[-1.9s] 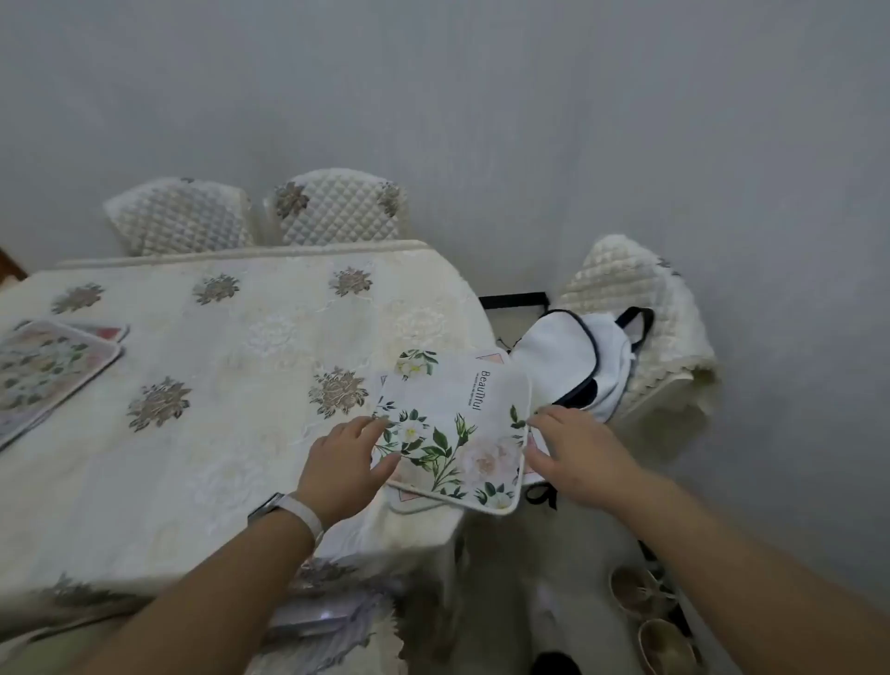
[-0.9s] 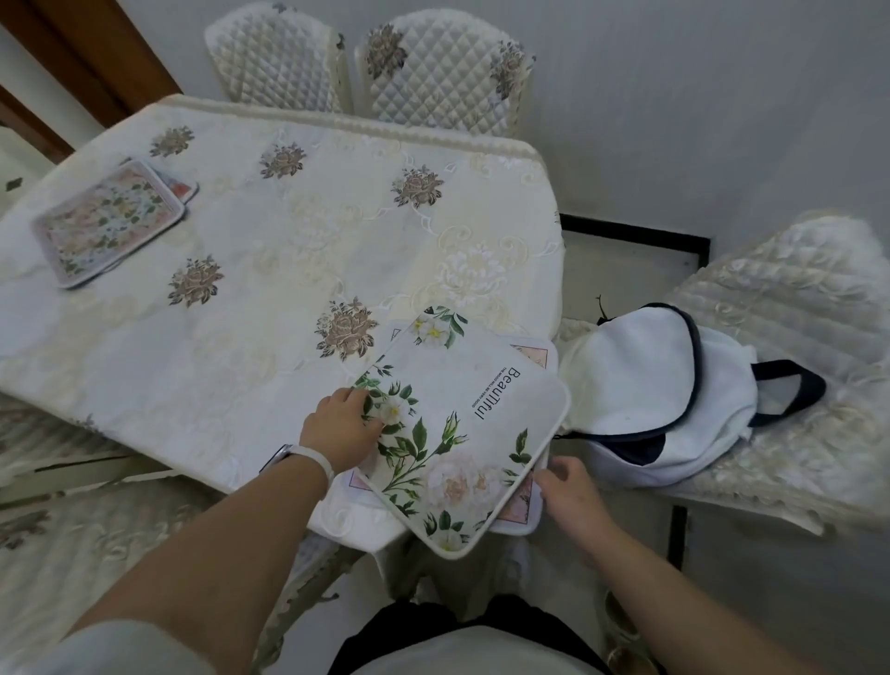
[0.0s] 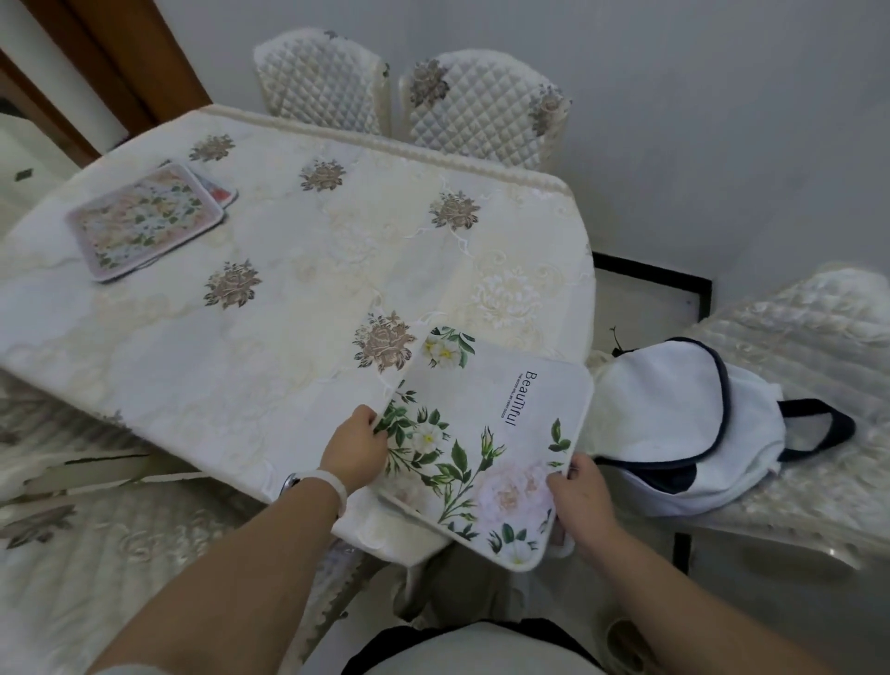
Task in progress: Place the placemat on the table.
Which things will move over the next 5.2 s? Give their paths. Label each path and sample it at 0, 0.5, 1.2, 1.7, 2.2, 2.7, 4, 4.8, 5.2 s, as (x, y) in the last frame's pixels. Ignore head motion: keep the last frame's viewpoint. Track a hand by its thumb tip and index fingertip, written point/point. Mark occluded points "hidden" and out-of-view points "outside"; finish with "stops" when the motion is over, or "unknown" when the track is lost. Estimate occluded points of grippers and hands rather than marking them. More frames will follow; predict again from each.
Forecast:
white floral placemat with "Beautiful" text: (481, 443) (376, 414) (288, 406) (289, 406) (294, 415) (291, 411) stops
pink floral placemat: (559, 536) (559, 536) (559, 536) (559, 536) (559, 536) (559, 536) (559, 536) (492, 430) (514, 426)
left hand: (380, 428)/(377, 430) (258, 452)/(258, 452) (212, 485)/(209, 485) (253, 495)/(249, 497) (288, 503)/(260, 490) (325, 496)/(247, 492) (396, 443)/(374, 412) (411, 464)/(393, 433) (433, 438)/(429, 448)
right hand: (553, 481)/(548, 463) (455, 424)/(453, 409) (357, 355)/(350, 350) (335, 345)/(325, 342) (353, 374)/(348, 345) (384, 407)/(367, 361) (464, 393)/(472, 379) (558, 446)/(578, 426) (582, 431)/(586, 419)

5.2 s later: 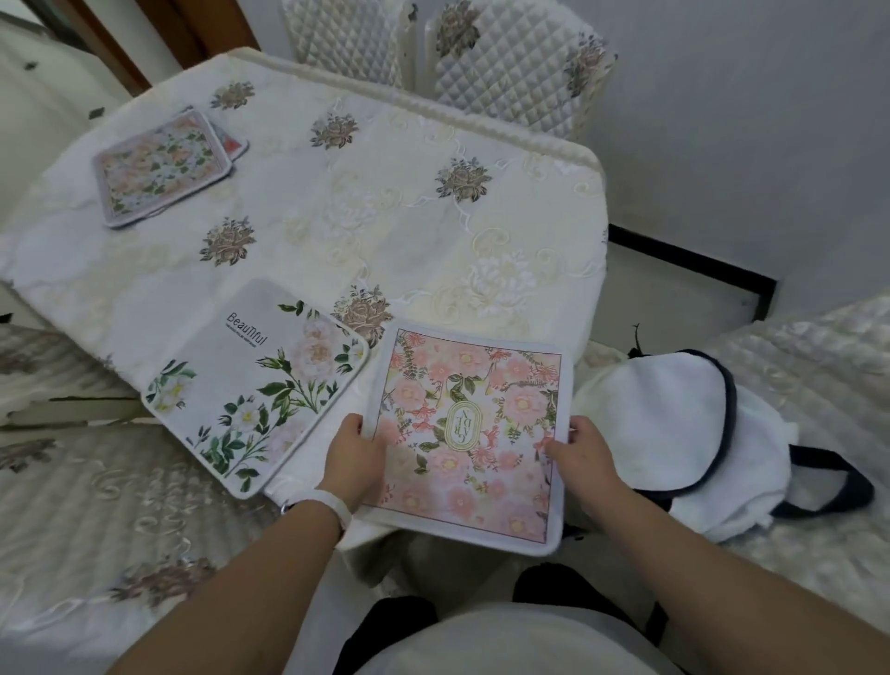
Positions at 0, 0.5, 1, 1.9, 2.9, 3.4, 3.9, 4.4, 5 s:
pink floral placemat: (464, 427) (484, 411) (496, 369) (503, 335) (523, 303) (512, 329) (502, 336) (518, 306) (492, 301)
left hand: (381, 427)/(376, 437) (412, 413)/(405, 428) (421, 365)/(412, 375) (421, 341)/(419, 324) (487, 329)/(470, 308) (461, 332)/(453, 312) (443, 370)/(429, 349) (444, 320)/(437, 294) (409, 302)/(407, 281)
right hand: (544, 443)/(552, 429) (567, 412)/(568, 394) (585, 368)/(582, 354) (586, 349)/(577, 329) (615, 333)/(621, 322) (601, 307)/(598, 301) (578, 334)/(580, 322) (591, 333)/(597, 316) (553, 341)/(562, 327)

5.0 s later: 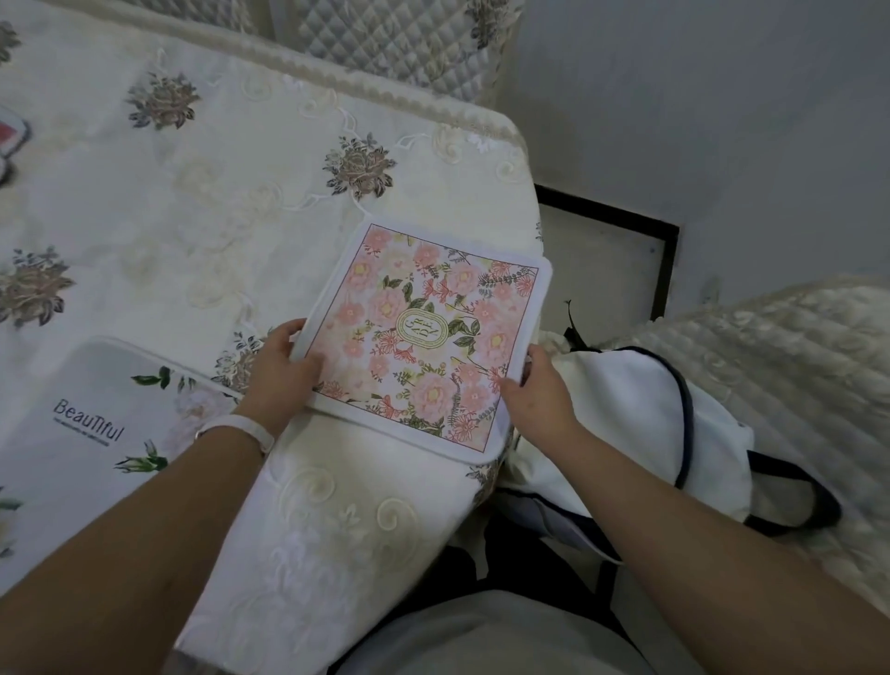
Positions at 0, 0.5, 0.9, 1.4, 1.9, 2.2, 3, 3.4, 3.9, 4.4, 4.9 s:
pink floral placemat: (423, 330) (422, 328) (419, 330) (417, 330) (416, 327) (415, 326) (420, 310) stops
left hand: (319, 352)/(311, 322) (315, 397)/(295, 353) (315, 420)/(290, 372) (314, 417)/(291, 368) (299, 411)/(294, 360) (301, 413)/(298, 372) (106, 664)/(58, 610) outside outside unknown
right hand: (502, 375)/(509, 356) (486, 429)/(515, 375) (468, 469)/(499, 385) (463, 465)/(496, 389) (455, 465)/(491, 394) (455, 460)/(490, 395) (269, 508)/(242, 441) outside outside unknown

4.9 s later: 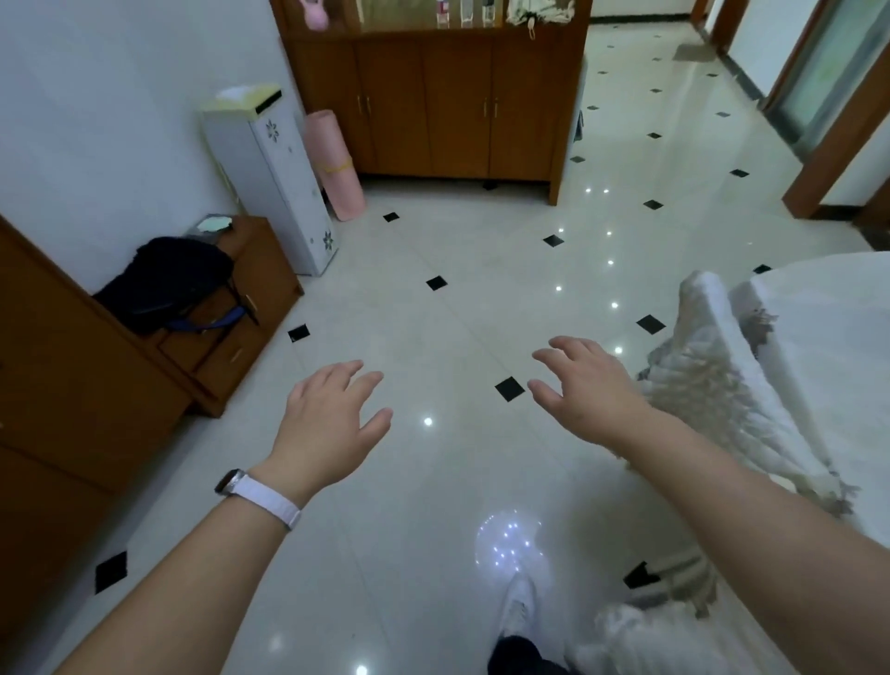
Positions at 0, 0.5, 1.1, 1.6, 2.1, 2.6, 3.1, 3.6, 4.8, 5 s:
left hand: (385, 408)/(376, 374) (465, 265)/(460, 246) (486, 167)/(495, 165) (578, 175)/(589, 178) (723, 154)/(733, 161) (801, 181)/(815, 188) (844, 183)/(854, 197) outside outside outside
right hand: (533, 380)/(538, 353) (564, 265)/(569, 249) (563, 175)/(577, 168) (643, 188)/(659, 187) (784, 188)/(799, 192) (863, 205)/(889, 216) (869, 200)/outside outside outside outside

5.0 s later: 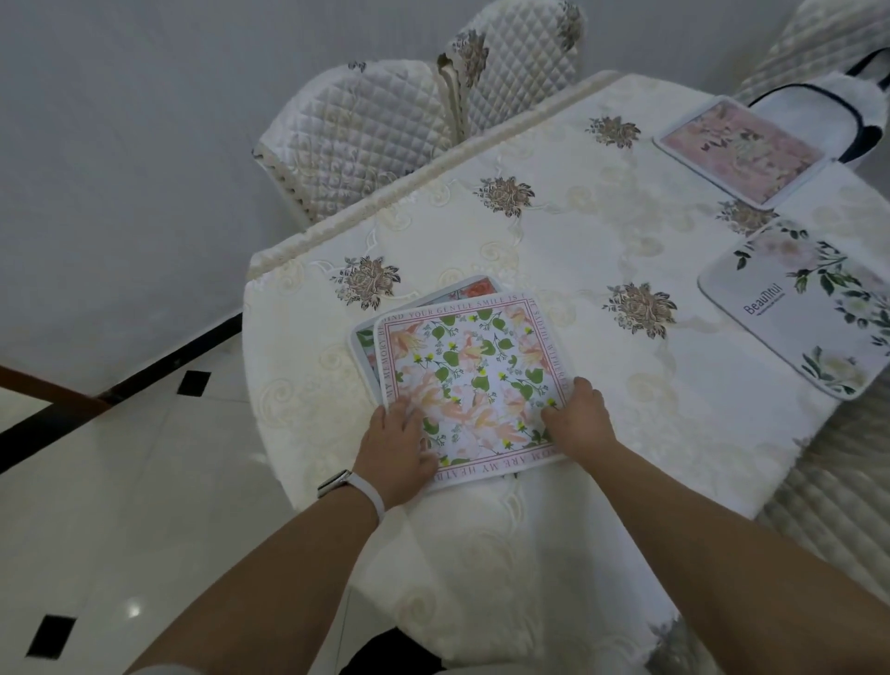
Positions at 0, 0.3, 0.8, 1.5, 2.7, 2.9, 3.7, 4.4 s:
peach and green floral placemat with lettered border: (476, 387) (476, 391) (510, 400) (731, 527) outside outside (814, 396) (707, 477)
left hand: (435, 449)/(414, 411) (417, 440)/(405, 401) (431, 436)/(424, 375) (608, 499)/(623, 484) outside outside (770, 467)/(769, 452) (734, 576)/(721, 564)
right hand: (546, 410)/(568, 393) (572, 422)/(569, 415) (616, 453)/(609, 449) outside/(879, 669) outside outside outside (800, 420)/(786, 415)

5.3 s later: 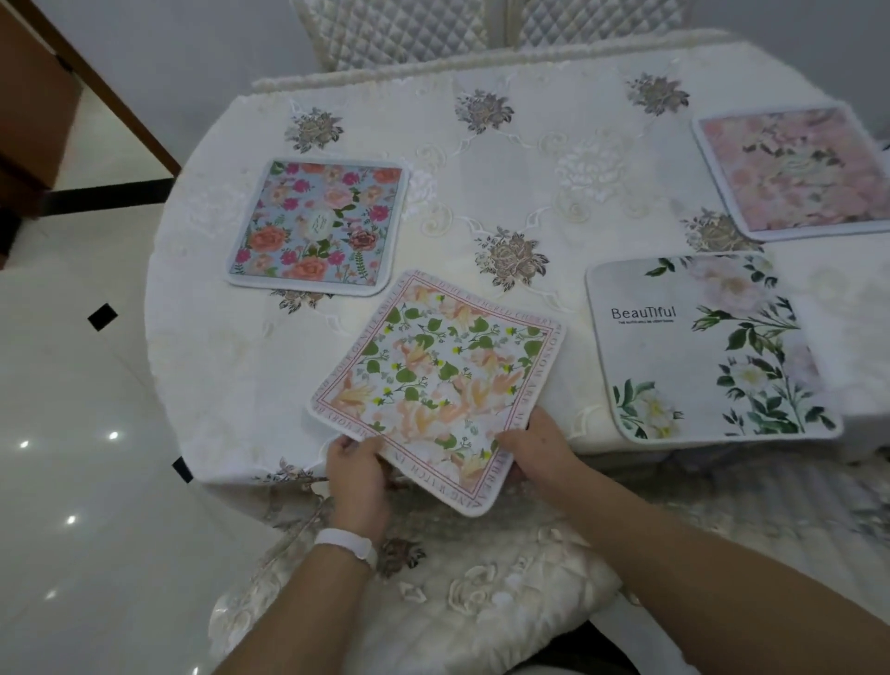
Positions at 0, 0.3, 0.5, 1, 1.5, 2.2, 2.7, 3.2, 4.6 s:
peach and green floral placemat with lettered border: (438, 383) (453, 383) (454, 383) (413, 368) (407, 363) (405, 367) (403, 368) (404, 371) (343, 466)
left hand: (380, 444)/(374, 432) (348, 380)/(346, 371) (369, 366)/(369, 363) (325, 378)/(322, 383) (331, 387)/(325, 369) (346, 460)/(336, 415) (346, 478)/(342, 439) (342, 479)/(328, 435) (155, 518)/(132, 446)
right hand: (499, 437)/(492, 415) (525, 426)/(519, 406) (529, 420)/(524, 397) (499, 370)/(498, 357) (491, 412)/(506, 373) (494, 455)/(496, 405) (489, 466)/(480, 415) (476, 460)/(489, 407) (278, 468)/(293, 380)

